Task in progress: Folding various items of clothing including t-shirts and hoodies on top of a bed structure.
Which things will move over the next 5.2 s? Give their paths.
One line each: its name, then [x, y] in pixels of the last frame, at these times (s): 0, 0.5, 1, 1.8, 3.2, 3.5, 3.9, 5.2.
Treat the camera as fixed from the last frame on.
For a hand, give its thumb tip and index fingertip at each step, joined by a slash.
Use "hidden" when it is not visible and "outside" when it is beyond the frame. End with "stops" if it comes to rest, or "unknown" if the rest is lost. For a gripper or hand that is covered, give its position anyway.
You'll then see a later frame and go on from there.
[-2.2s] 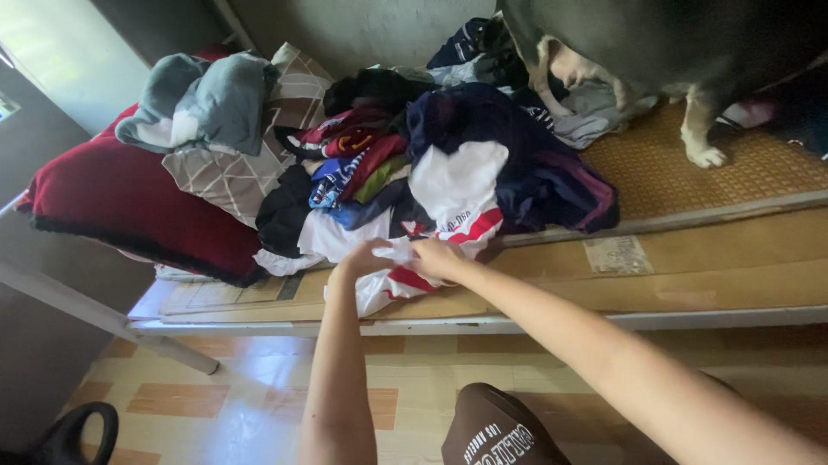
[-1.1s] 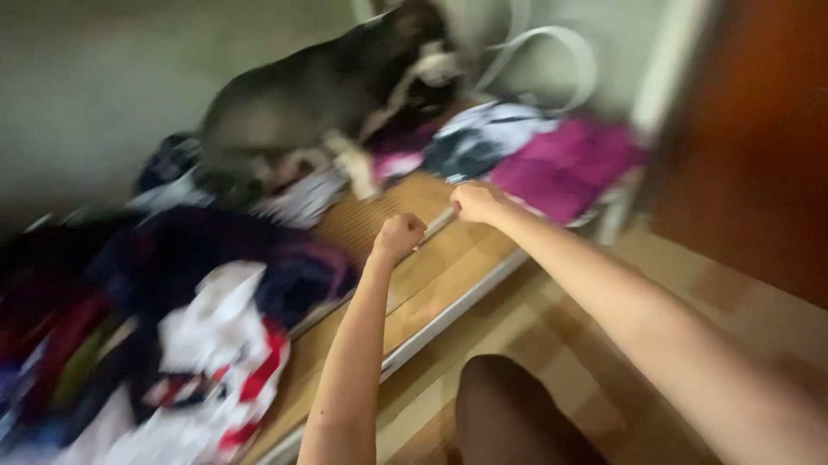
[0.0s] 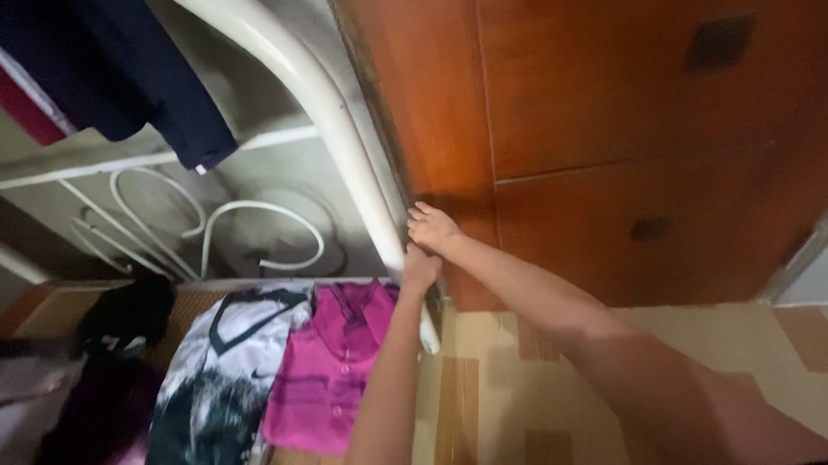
brown wooden door: [608, 161] [580, 161] [575, 173] [520, 256] stops
left hand: [437, 255]/[420, 249] [430, 238]/[427, 225] [425, 252]/[420, 243] [307, 375]/[288, 380] outside outside outside outside
right hand: [420, 237]/[418, 233] [423, 225]/[424, 216] [426, 244]/[429, 228] [351, 409]/[346, 379] outside outside outside outside

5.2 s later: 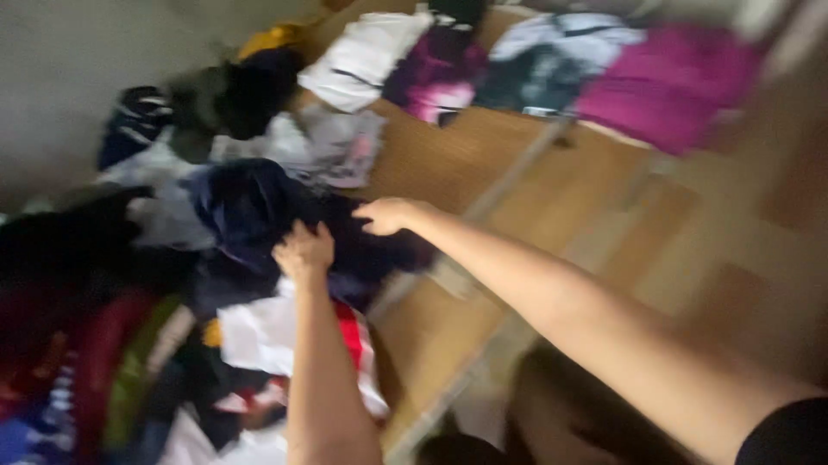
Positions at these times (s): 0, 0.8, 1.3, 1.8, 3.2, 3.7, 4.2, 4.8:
navy hoodie with purple stripes: [291, 232] [401, 293] stops
folded white T-shirt: [362, 57] [362, 57] [362, 57] [362, 57] [362, 57] [362, 57] [383, 76] [380, 88]
left hand: [325, 229]/[300, 225] [720, 239]/[677, 195] [790, 265]/[751, 236] [665, 252]/[655, 232] [538, 198]/[514, 176] [436, 168]/[425, 159] [380, 134]/[369, 126] [384, 108]/[354, 135]
right hand: [363, 233]/[354, 214] [752, 268]/[756, 254] outside [721, 246]/[711, 245] [653, 218]/[638, 205] [461, 154]/[445, 137] [413, 124]/[406, 101] [407, 125]/[405, 105]

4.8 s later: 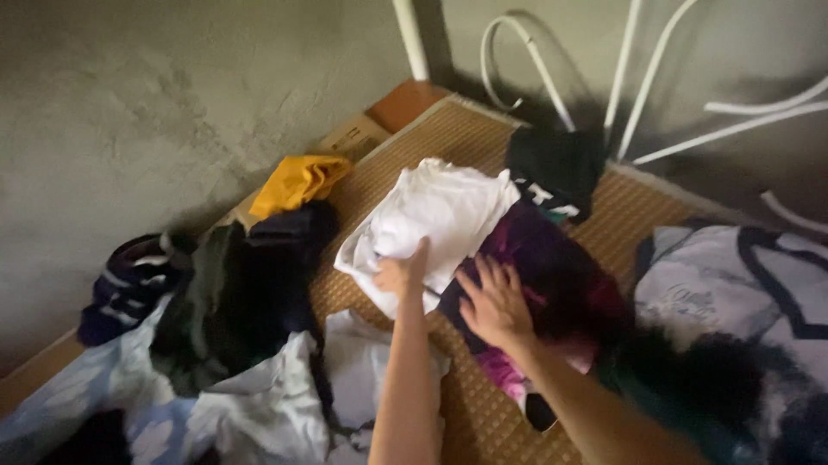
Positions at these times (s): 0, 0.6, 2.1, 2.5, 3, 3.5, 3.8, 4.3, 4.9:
folded white T-shirt: [424, 226] [433, 230] [443, 230] stops
navy garment with gray trim: [133, 284] [133, 284] [133, 284] [133, 284] [133, 284] [131, 272] [149, 287] [204, 295] [234, 276]
dark olive garment: [213, 310] [213, 310] outside [175, 394] stops
left hand: [426, 241]/[382, 269] [412, 245]/[398, 267] [268, 379]/[234, 352] [240, 323]/[212, 317] [142, 308]/[111, 301] [153, 295]/[113, 297] [207, 308]/[199, 309] [255, 363]/[261, 369] [316, 278]/[309, 260]
right hand: [462, 302]/[461, 270] [477, 300]/[467, 266] [388, 331]/[386, 288] [260, 337]/[250, 308] [244, 334]/[235, 308] [241, 339]/[230, 313] [237, 338]/[225, 306] [273, 313]/[255, 309] [378, 257]/[368, 231]

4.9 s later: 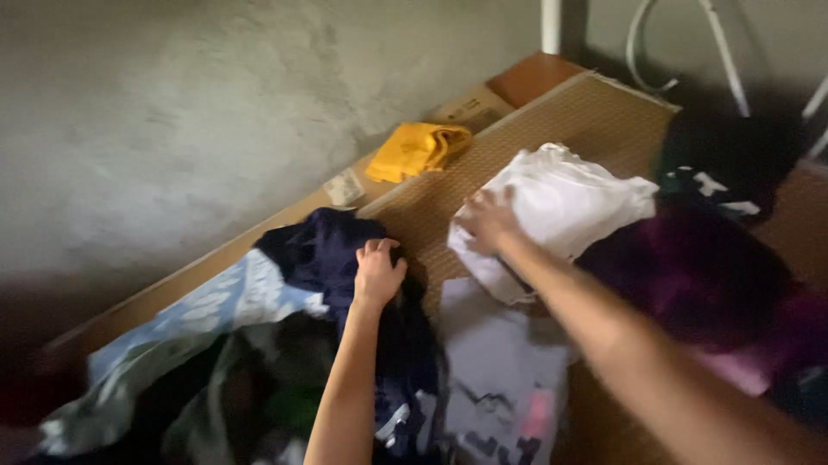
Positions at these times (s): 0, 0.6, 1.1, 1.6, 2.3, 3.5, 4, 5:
yellow shirt: [417, 150] [417, 150] [404, 160] [381, 180] [441, 295] outside outside outside
navy hoodie with purple stripes: outside outside outside outside outside outside [336, 438] outside
left hand: [402, 261]/[396, 243] [429, 208]/[412, 181] [410, 197]/[405, 183] [348, 255]/[352, 252] [491, 425]/[508, 410] outside outside outside
right hand: [464, 246]/[454, 218] [455, 248]/[439, 214] [446, 243]/[441, 213] [445, 212]/[439, 198] [460, 268]/[437, 276] outside outside outside

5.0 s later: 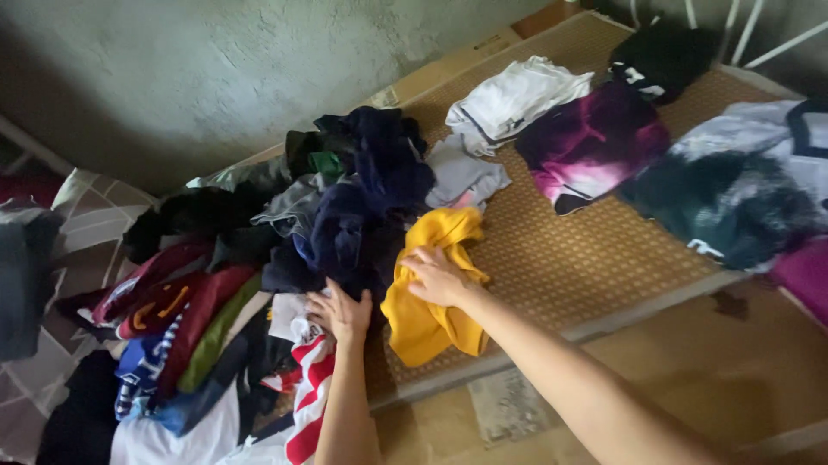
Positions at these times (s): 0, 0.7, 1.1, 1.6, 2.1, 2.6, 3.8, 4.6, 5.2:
yellow shirt: [435, 287] [475, 275] [490, 281] [516, 334] [478, 428] [489, 396] [493, 409] [512, 383] [511, 347]
left hand: [369, 294]/[328, 279] [466, 217]/[456, 205] [478, 252]/[460, 233] [522, 381]/[492, 332] [408, 409]/[402, 376] [444, 385]/[407, 353] [409, 394]/[401, 368] [384, 350]/[404, 352] [423, 313]/[398, 307]
right hand: [410, 287]/[399, 261] [468, 278]/[465, 256] [479, 290]/[476, 281] [540, 341]/[510, 309] [488, 386]/[474, 353] [491, 372]/[497, 324] [545, 373]/[545, 315] [617, 271]/[607, 263] [565, 279]/[586, 243]

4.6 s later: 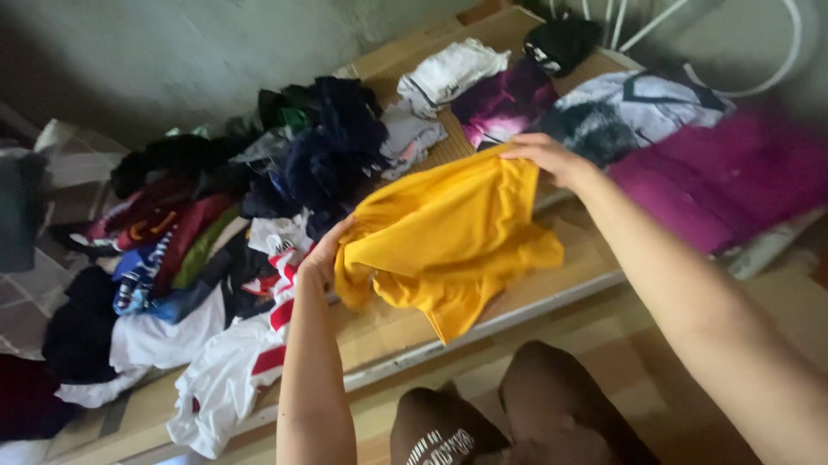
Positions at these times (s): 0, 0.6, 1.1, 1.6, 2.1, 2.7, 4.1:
yellow shirt: [442, 239] [446, 236] [444, 249] [456, 230] [458, 227] [448, 234] [442, 202]
left hand: [356, 220]/[370, 227] [383, 210]/[364, 213] [362, 203]/[364, 201] [393, 186]/[368, 181] [387, 174]/[374, 179] [387, 208]/[354, 187] [436, 226]/[431, 222]
right hand: [503, 155]/[499, 153] [483, 185]/[498, 160] [473, 173]/[488, 138] [429, 190]/[436, 166] [423, 180]/[430, 154] [439, 195]/[439, 173] [526, 241]/[513, 224]

